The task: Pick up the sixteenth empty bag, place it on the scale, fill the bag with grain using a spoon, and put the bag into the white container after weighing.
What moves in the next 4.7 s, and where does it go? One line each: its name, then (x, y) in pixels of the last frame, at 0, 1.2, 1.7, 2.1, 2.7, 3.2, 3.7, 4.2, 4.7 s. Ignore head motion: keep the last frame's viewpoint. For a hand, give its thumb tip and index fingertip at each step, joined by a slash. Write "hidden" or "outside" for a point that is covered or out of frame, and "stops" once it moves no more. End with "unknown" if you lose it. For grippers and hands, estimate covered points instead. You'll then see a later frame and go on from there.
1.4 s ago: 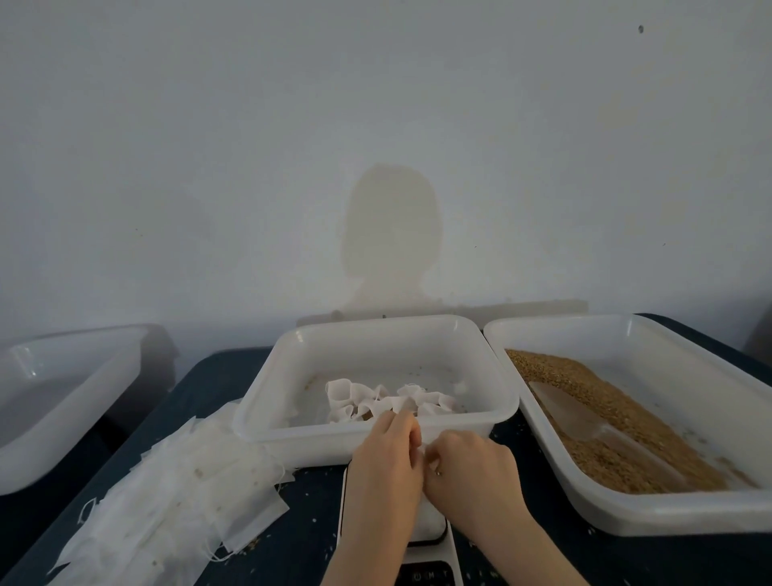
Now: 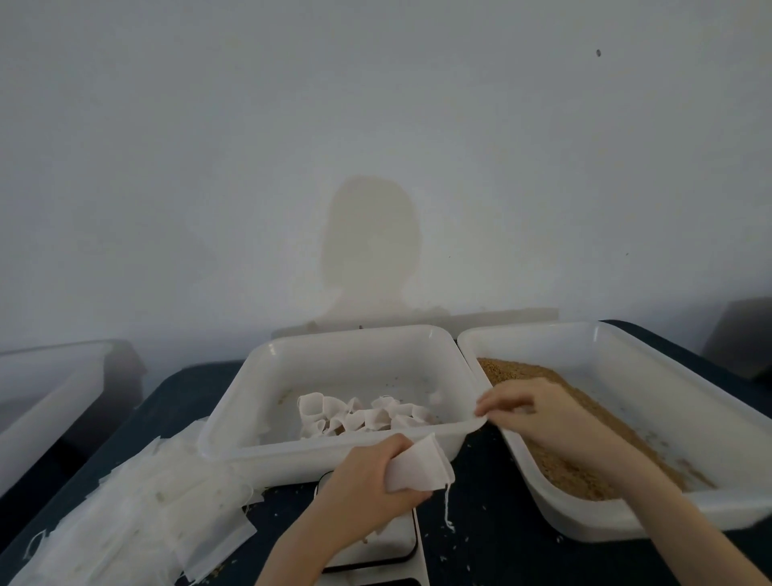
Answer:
clear plastic scoop: hidden (530, 411) (532, 387) (529, 382) (443, 417) (423, 427) (421, 434) (417, 399) (403, 381)
white drawstring bag: (416, 470) (438, 479) (437, 483) (433, 484) (356, 438) (342, 449) (356, 446) (371, 445) (371, 441)
left hand: (437, 487)/(428, 457) (450, 497)/(444, 474) (450, 505)/(444, 482) (447, 503)/(441, 480) (375, 457)/(365, 432) (361, 469)/(354, 437) (384, 468)/(369, 410) (397, 451)/(375, 418) (394, 436)/(363, 399)
right hand: (482, 412)/(471, 420) (555, 403)/(558, 406) (551, 389)/(551, 398) (549, 387)/(545, 397) (490, 418)/(468, 396) (468, 427)/(444, 406) (459, 433)/(436, 413) (452, 381)/(412, 373) (450, 345)/(418, 361)

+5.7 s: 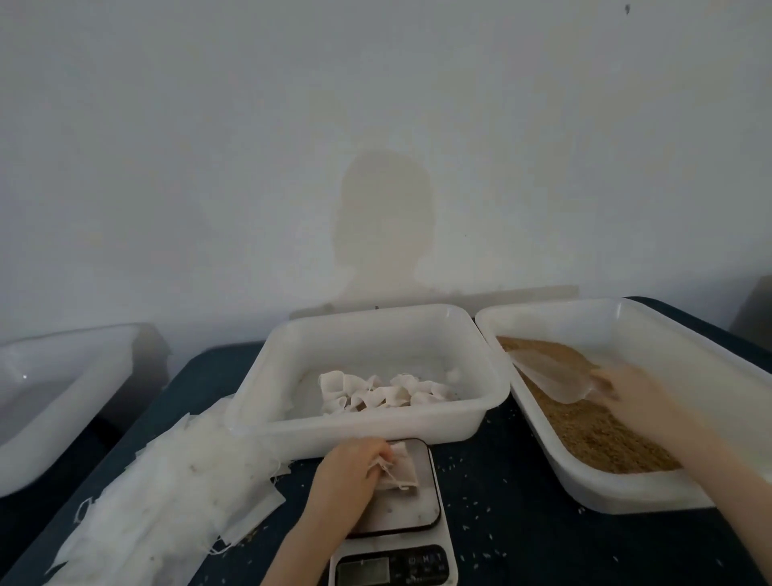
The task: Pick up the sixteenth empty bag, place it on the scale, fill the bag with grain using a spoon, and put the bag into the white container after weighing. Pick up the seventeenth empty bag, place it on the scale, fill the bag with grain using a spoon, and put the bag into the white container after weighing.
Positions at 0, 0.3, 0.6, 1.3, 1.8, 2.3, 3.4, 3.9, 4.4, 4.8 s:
clear plastic scoop: (564, 379) (567, 402) (569, 404) (576, 410) (576, 410) (576, 410) (576, 410) (576, 410) (566, 391) (593, 403)
white drawstring bag: (396, 468) (389, 468) (381, 470) (381, 470) (353, 476) (369, 478) (411, 414) (437, 412) (432, 414) (421, 409)
left hand: (381, 453)/(396, 453) (389, 475)/(391, 463) (354, 460)/(360, 442) (295, 460)/(308, 456) (305, 467)/(315, 465) (321, 476)/(330, 471) (442, 453)/(441, 425) (441, 433)/(448, 408) (438, 432)/(443, 400) (427, 429)/(428, 392)
right hand: (587, 392)/(586, 392) (589, 411)/(604, 423) (522, 373)/(512, 364) (451, 459)/(442, 455) (334, 448)/(365, 460) (354, 456)/(369, 453) (415, 389)/(427, 403) (567, 359)/(569, 375) (589, 397)/(622, 415) (611, 392)/(629, 396)

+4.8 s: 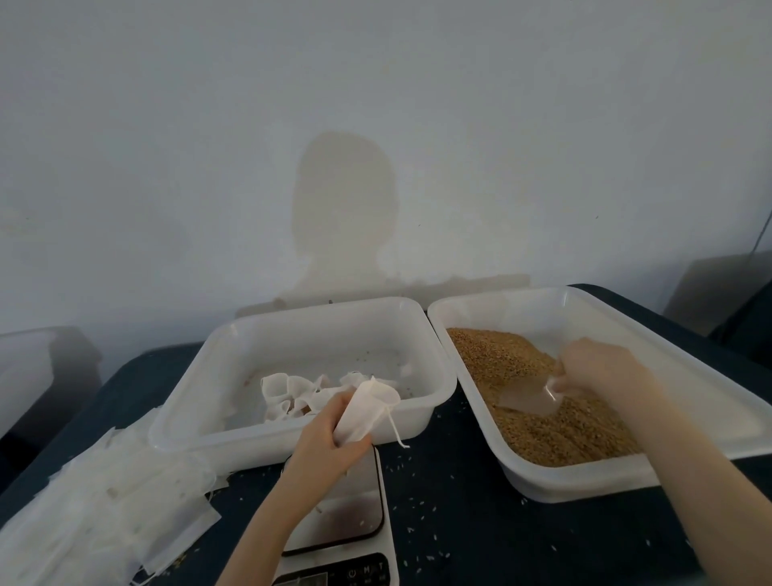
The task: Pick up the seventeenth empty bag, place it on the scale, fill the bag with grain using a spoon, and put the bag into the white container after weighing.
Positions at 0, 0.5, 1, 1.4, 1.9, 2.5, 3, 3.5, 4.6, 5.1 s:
clear plastic scoop: (536, 395) (503, 357) (431, 353) (407, 404) (407, 417) (381, 387) (397, 379) (507, 373) (501, 412) (501, 412)
white drawstring bag: (365, 411) (365, 418) (329, 415) (324, 426) (343, 444) (350, 452) (332, 432) (334, 467) (325, 473) (325, 473)
left hand: (370, 432)/(369, 394) (371, 439)/(367, 398) (339, 433)/(332, 404) (335, 446)/(332, 414) (361, 458)/(351, 419) (374, 443)/(354, 430) (336, 410)/(334, 415) (311, 469)/(330, 464) (225, 488)/(239, 475) (225, 490)/(239, 475)
right hand: (552, 382)/(569, 386) (518, 359)/(524, 376) (468, 356)/(456, 353) (459, 392)/(434, 387) (443, 404)/(425, 397) (404, 335)/(391, 345) (442, 360)/(420, 348) (547, 384)/(548, 397) (407, 444)/(398, 455) (404, 447)/(396, 457)

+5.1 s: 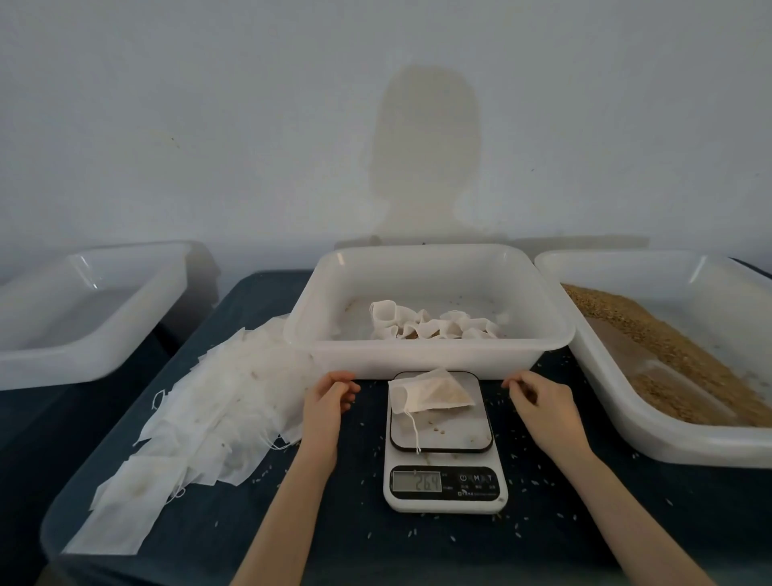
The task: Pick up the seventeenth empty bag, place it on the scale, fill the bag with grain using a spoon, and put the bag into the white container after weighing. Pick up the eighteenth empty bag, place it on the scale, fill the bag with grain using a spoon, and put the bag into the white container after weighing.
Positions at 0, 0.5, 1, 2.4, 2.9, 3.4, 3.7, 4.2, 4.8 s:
white drawstring bag: hidden hidden hidden hidden (317, 388) (350, 392) (356, 394) (389, 408) (448, 381)
left hand: (343, 390)/(356, 380) (342, 390)/(356, 379) (344, 391)/(355, 381) (318, 411)/(319, 400) (316, 384)/(321, 385) (338, 382)/(345, 372) (342, 372)/(339, 365) (393, 368)/(397, 350) (469, 399)/(455, 389)
right hand: (509, 384)/(501, 391) (504, 388)/(497, 394) (420, 394)/(408, 361) (393, 341)/(380, 352) (357, 405)/(343, 407) (357, 384)/(353, 406) (369, 395)/(356, 392) (382, 387)/(389, 405) (455, 379)/(457, 380)

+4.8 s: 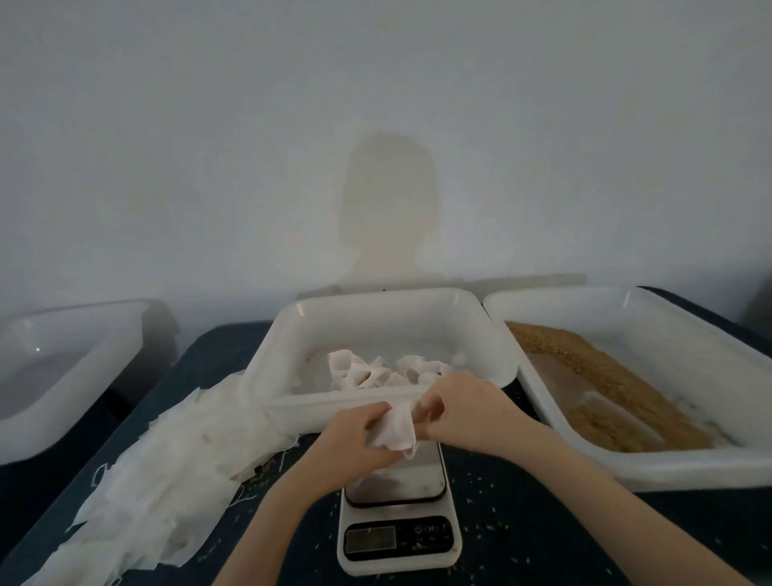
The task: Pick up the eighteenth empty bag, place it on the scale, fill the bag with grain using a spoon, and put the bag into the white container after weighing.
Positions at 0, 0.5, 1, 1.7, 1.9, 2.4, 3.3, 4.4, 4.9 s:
clear plastic scoop: (584, 395) (584, 395) (590, 383) (564, 372) (555, 363) (554, 346) (563, 335) (442, 369) (424, 413)
white drawstring bag: (394, 430) (422, 430) (416, 438) (431, 445) (434, 445) (427, 444) (417, 456) (350, 420) (347, 434)
left hand: (415, 447)/(402, 438) (436, 444)/(430, 432) (426, 450)/(425, 440) (441, 460)/(454, 430) (443, 463)/(451, 443) (432, 459)/(435, 455) (421, 475)/(434, 443) (363, 437)/(360, 423) (371, 446)/(364, 415)
right hand: (401, 428)/(405, 428) (590, 397)/(635, 400) (606, 377)/(632, 376) (575, 376)/(595, 374) (567, 361)/(581, 364) (572, 351)/(589, 357) (586, 347)/(595, 347) (505, 386)/(500, 374) (490, 417)/(477, 400)

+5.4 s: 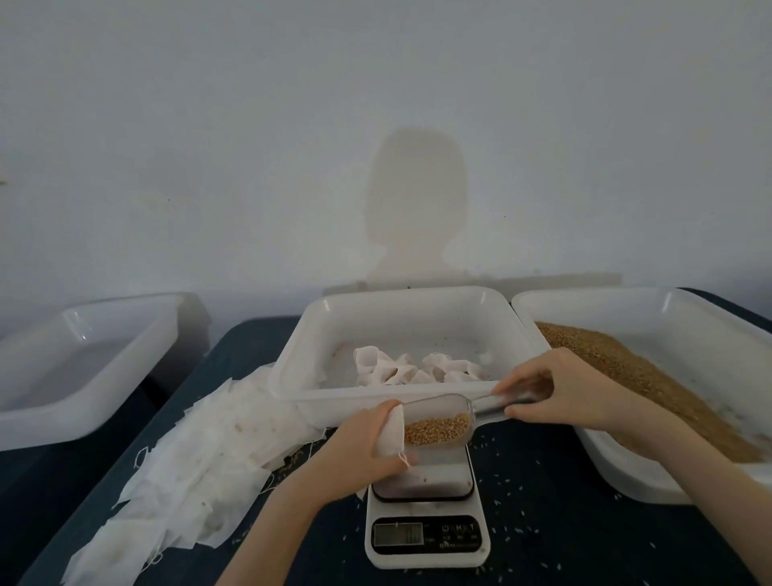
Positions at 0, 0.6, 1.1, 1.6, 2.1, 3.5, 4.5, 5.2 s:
clear plastic scoop: (449, 420) (455, 402) (445, 381) (448, 377) (544, 353) (595, 402) stops
white drawstring bag: (390, 440) (402, 441) (406, 434) (387, 402) (418, 419) (408, 436) stops
left hand: (417, 455)/(405, 396) (434, 446)/(421, 406) (434, 437)/(419, 412) (413, 422)/(392, 362) (416, 414)/(425, 413) (333, 424)/(348, 430) (337, 427)/(349, 435) (338, 428)/(351, 436)
right hand: (503, 411)/(489, 397) (497, 373)/(491, 363) (457, 351)/(458, 328) (497, 386)/(487, 353) (598, 382)/(624, 396) (487, 420)/(496, 439) (493, 422)/(497, 442) (459, 413)/(456, 421)

